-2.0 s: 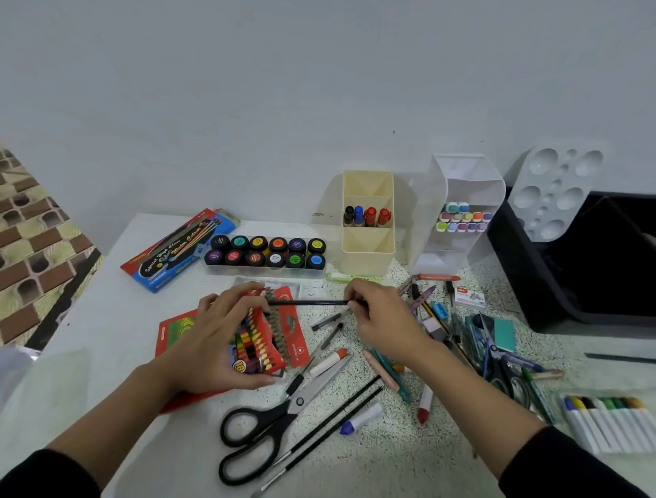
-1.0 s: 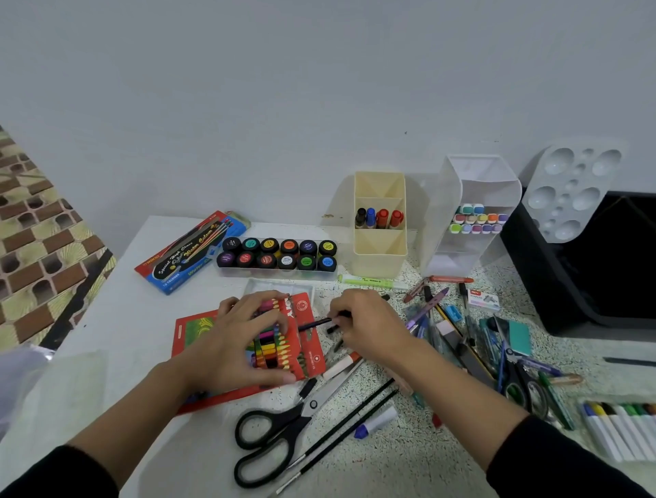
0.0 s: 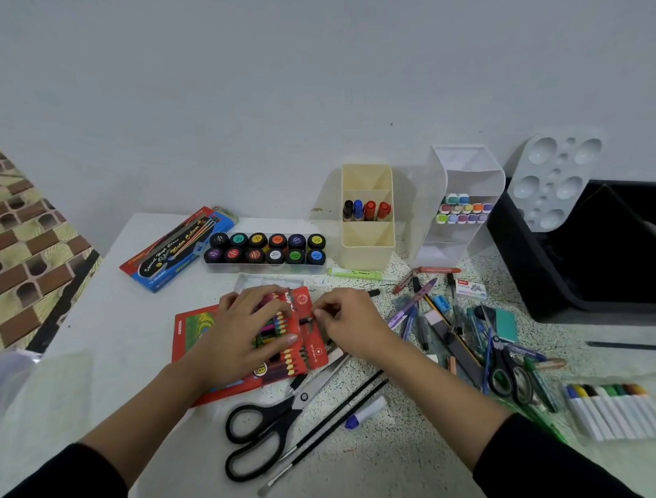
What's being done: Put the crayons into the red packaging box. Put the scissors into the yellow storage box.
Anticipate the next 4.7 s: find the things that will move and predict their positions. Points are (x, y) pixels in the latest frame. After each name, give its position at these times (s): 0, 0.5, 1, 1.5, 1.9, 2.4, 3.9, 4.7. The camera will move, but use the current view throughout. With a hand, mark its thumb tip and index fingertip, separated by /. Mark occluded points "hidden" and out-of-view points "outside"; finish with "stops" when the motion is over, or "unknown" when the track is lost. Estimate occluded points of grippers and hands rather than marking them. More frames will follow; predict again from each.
red colored pencil box: (252, 346) (260, 346) (263, 345) (250, 356) (183, 368) (157, 363) stops
peach crayon: hidden hidden hidden hidden hidden hidden (381, 360) (362, 323)
left hand: (293, 334)/(292, 312) (300, 333)/(299, 313) (301, 326)/(301, 307) (278, 309)/(277, 278) (188, 287)/(200, 274) (154, 302)/(164, 298) (375, 368)/(372, 350) (307, 311)/(312, 306)
right hand: (318, 309)/(311, 314) (313, 322)/(302, 318) (306, 322)/(310, 310) (299, 304)/(301, 297) (251, 326)/(249, 299) (242, 329)/(242, 309) (389, 379)/(400, 374) (369, 329)/(362, 328)

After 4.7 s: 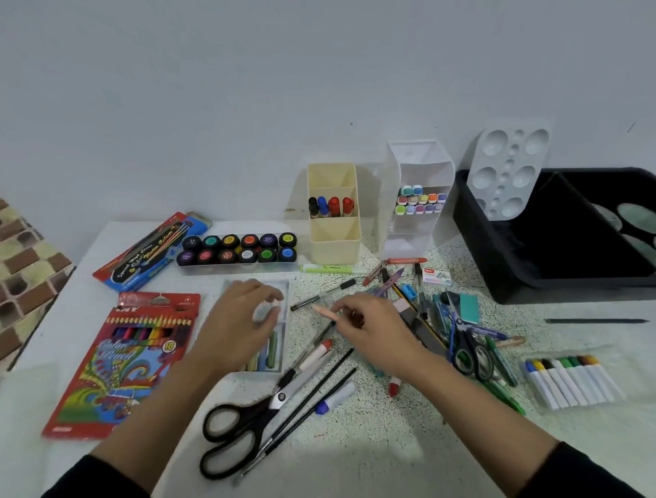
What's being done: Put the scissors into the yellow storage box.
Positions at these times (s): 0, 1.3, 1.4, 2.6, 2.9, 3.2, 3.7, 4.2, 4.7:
peach crayon: (328, 313) (277, 345) stops
blue crayon: (374, 318) (374, 318) (374, 318) (374, 318) (374, 318) (374, 318) (375, 318) (376, 317) (301, 293)
orange crayon: (416, 355) (416, 355) (416, 355) (416, 355) (416, 355) (416, 355) (416, 355) (416, 355) (347, 310)
left hand: (275, 305)/(281, 300) (268, 347)/(272, 338) (269, 347)/(272, 338) (271, 345)/(272, 334) (271, 345)/(271, 333) (272, 345)/(272, 331) (379, 317)/(376, 314) (382, 317)/(381, 310) (299, 304)/(306, 278)
right hand: (335, 318)/(329, 317) (267, 347)/(264, 332) (266, 348)/(266, 328) (274, 355)/(288, 353) (270, 352)/(284, 348) (272, 352)/(279, 349) (407, 337)/(413, 340) (408, 350)/(411, 344) (345, 315)/(342, 308)

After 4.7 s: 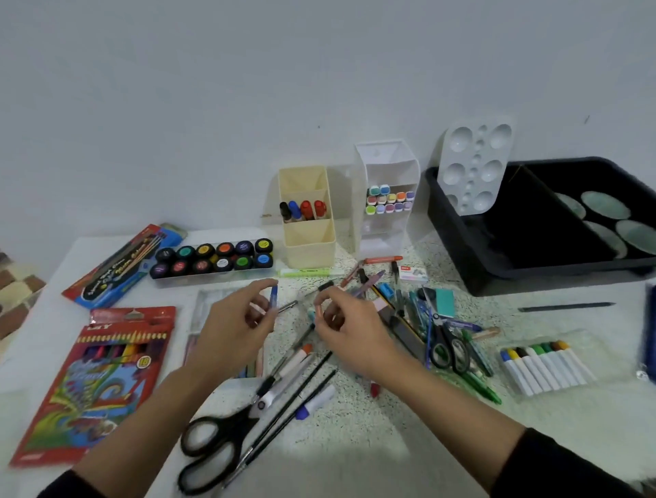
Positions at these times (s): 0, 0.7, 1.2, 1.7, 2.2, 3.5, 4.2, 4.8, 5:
blue crayon: (274, 299) (247, 301) (250, 302) (252, 302) hidden (253, 305) stops
orange crayon: (320, 312) (257, 299) (257, 306) (259, 307) hidden (260, 309) stops
purple crayon: (463, 325) (463, 325) (463, 325) (463, 325) (463, 325) (455, 298) (218, 301) (230, 304) (234, 305)
green crayon: (478, 352) (478, 352) (478, 352) (478, 352) (478, 352) (473, 299) (262, 293) (245, 304) (245, 305)
left hand: (273, 310)/(278, 283) (253, 310)/(249, 292) (247, 310)/(250, 297) (251, 314)/(257, 298) (279, 311)/(286, 301) (463, 300)/(459, 296) (224, 295)/(217, 281) (240, 297)/(235, 277) (232, 301)/(233, 282)
right hand: (318, 318)/(315, 311) (255, 303)/(254, 290) (253, 303)/(254, 298) (259, 308)/(265, 314) (301, 291)/(295, 284) (467, 307)/(473, 291) (256, 292)/(257, 272) (243, 301)/(245, 276) (241, 305)/(242, 280)

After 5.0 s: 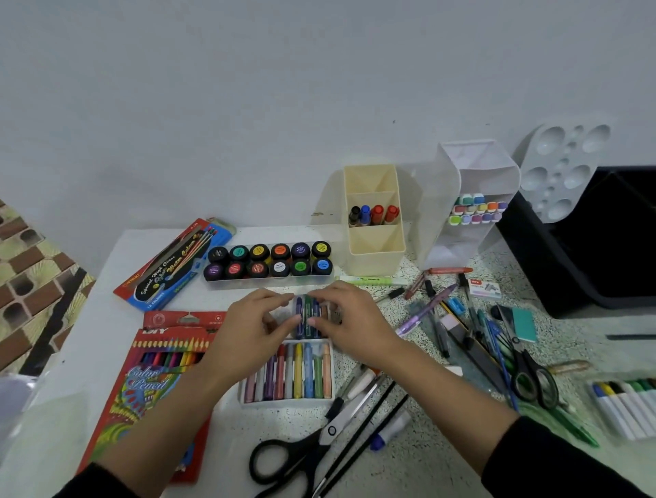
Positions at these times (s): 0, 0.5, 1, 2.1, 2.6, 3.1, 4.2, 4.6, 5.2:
ochre yellow crayon: (567, 367) (567, 367) (567, 367) (567, 367) (566, 368) (565, 370) (487, 311) (481, 287) (484, 311)
small black-handled scissors: (527, 365) (527, 365) (527, 365) (527, 365) (527, 365) (514, 381) (487, 369) stops
left hand: (301, 313)/(298, 290) (301, 326)/(301, 305) (307, 322)/(316, 305) (324, 320)/(323, 315) (499, 351)/(503, 343) (552, 395)/(538, 368) (418, 332)/(413, 316) (442, 339)/(443, 325) (452, 326)/(458, 314)
right hand: (308, 317)/(307, 289) (303, 320)/(304, 301) (313, 315)/(309, 305) (335, 320)/(329, 311) (543, 345)/(532, 344) (559, 374)/(551, 367) (489, 314)/(484, 310) (482, 291)/(480, 293) (481, 313)/(479, 313)

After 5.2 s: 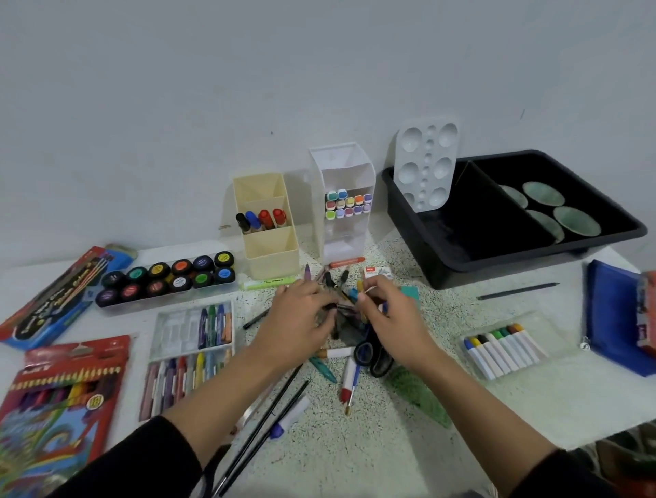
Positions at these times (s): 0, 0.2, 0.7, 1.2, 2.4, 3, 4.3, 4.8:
ochre yellow crayon: (361, 291) (319, 295) (192, 315) (188, 323) (189, 326) hidden (202, 329) (202, 329)
black crayon: (330, 307) (281, 299) (174, 320) (188, 329) (194, 330) hidden (197, 333) (197, 333)
teal crayon: hidden hidden hidden hidden hidden hidden (256, 314) (286, 303)
left hand: (337, 308)/(344, 297) (278, 294)/(279, 297) (172, 302)/(170, 303) (184, 330)/(179, 304) (181, 341)/(184, 321) (239, 323)/(249, 317) (177, 341)/(179, 324) (200, 325)/(207, 313)
right hand: (359, 293)/(359, 293) (318, 288)/(318, 281) (195, 308)/(197, 295) (191, 320)/(196, 304) (190, 332)/(203, 329) (276, 306)/(265, 300) (251, 305)/(251, 290) (279, 294)/(282, 285)

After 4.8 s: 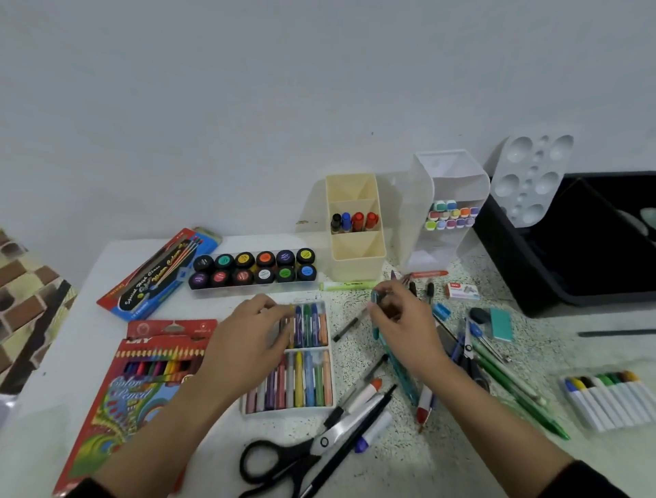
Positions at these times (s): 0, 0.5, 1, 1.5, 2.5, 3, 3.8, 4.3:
teal crayon: (375, 313) (424, 306) (433, 291) (390, 297) (277, 325) (272, 335) (274, 323) (296, 328)
reddish brown crayon: (410, 291) (413, 290) (415, 290) (360, 271) (258, 325) (263, 323) (265, 327) hidden
left hand: (291, 323)/(295, 311) (409, 295)/(413, 283) (410, 289)/(399, 286) (360, 278)/(356, 285) (270, 316)/(261, 300) (267, 329)/(276, 320) (263, 336)/(269, 325) (287, 315)/(294, 314)
right hand: (368, 302)/(372, 294) (426, 299)/(427, 286) (426, 294)/(426, 280) (387, 286)/(387, 273) (276, 317)/(277, 303) (272, 341)/(266, 329) (274, 342)/(279, 346) (313, 323)/(307, 322)

